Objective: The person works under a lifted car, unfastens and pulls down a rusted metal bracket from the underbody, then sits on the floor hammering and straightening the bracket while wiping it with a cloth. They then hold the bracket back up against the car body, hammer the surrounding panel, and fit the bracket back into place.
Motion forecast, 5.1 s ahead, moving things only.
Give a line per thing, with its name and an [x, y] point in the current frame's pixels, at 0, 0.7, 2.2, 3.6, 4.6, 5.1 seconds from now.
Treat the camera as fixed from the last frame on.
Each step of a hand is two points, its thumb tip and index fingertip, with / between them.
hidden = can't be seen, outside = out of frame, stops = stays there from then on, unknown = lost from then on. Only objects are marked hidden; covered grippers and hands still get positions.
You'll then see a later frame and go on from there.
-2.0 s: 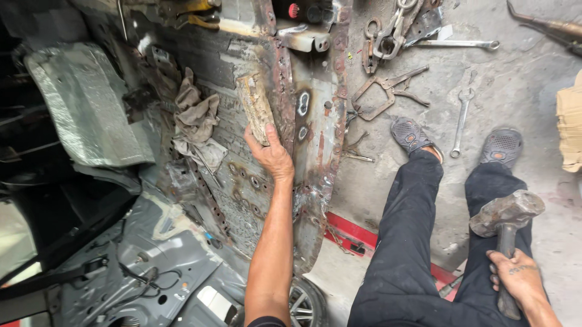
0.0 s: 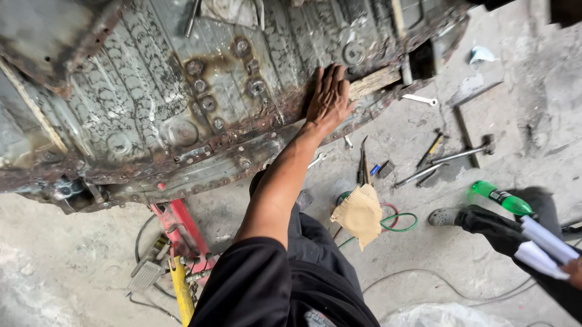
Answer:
wooden block: [371, 84] [321, 52] [281, 115] [279, 110] [247, 134] [246, 131]
short-handled sledgehammer: hidden [509, 219] [333, 133] [397, 179] [324, 169] [282, 130]
left hand: [357, 102]/[344, 81] [316, 83]/[297, 61] [271, 129]/[258, 112] [269, 130]/[254, 111] [233, 145]/[225, 126] [227, 143]/[221, 128]

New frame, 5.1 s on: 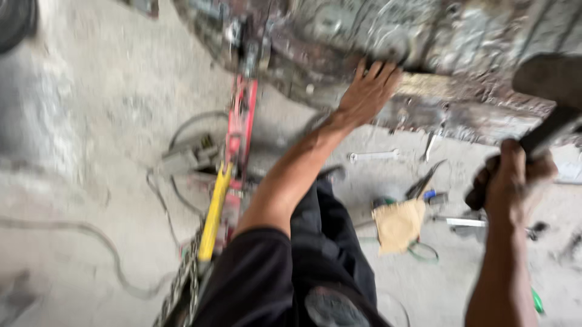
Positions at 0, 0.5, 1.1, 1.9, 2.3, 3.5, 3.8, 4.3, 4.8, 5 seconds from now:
wooden block: [416, 84] [328, 52] [337, 57] [274, 118] [240, 167] [276, 128] [293, 52] outside stops
short-handled sledgehammer: [546, 104] [475, 183] [454, 199] [431, 215] [360, 230] [374, 232] [387, 152] [437, 1] stops
left hand: [384, 84]/[395, 65] [305, 58]/[307, 28] [317, 55]/[329, 29] [270, 132]/[261, 111] [237, 175]/[228, 165] [256, 133]/[249, 122] [269, 63]/[260, 57] [287, 107]/[281, 87] [325, 106]/[325, 103] [345, 119]/[344, 121]
right hand: [504, 138]/[498, 150] [432, 209]/[430, 217] [458, 215]/[455, 217] [397, 236]/[396, 245] [349, 252]/[348, 262] [356, 229]/[350, 235] [372, 164]/[368, 175] [345, 79]/[342, 72] [417, 231]/[425, 220] [442, 264]/[433, 260]

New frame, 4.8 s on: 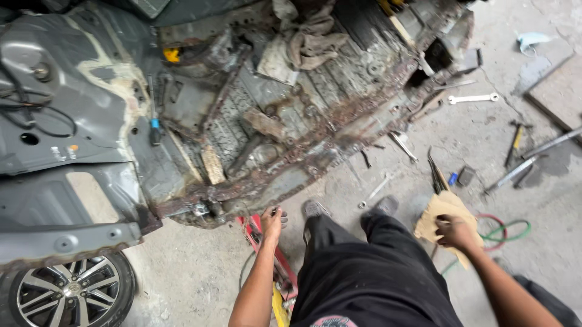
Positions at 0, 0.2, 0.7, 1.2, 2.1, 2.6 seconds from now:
rusted sheet-metal bracket: hidden hidden hidden outside [317, 52] [400, 128]
left hand: [282, 206]/[282, 203] [297, 202]/[299, 204] [273, 38]/[267, 37] outside [256, 32]/[257, 31] [362, 119]/[364, 113]
right hand: [429, 229]/[428, 215] [487, 238]/[483, 240] [436, 262]/[433, 260] [437, 309]/[433, 309] [448, 150]/[438, 150] [458, 149]/[455, 140]

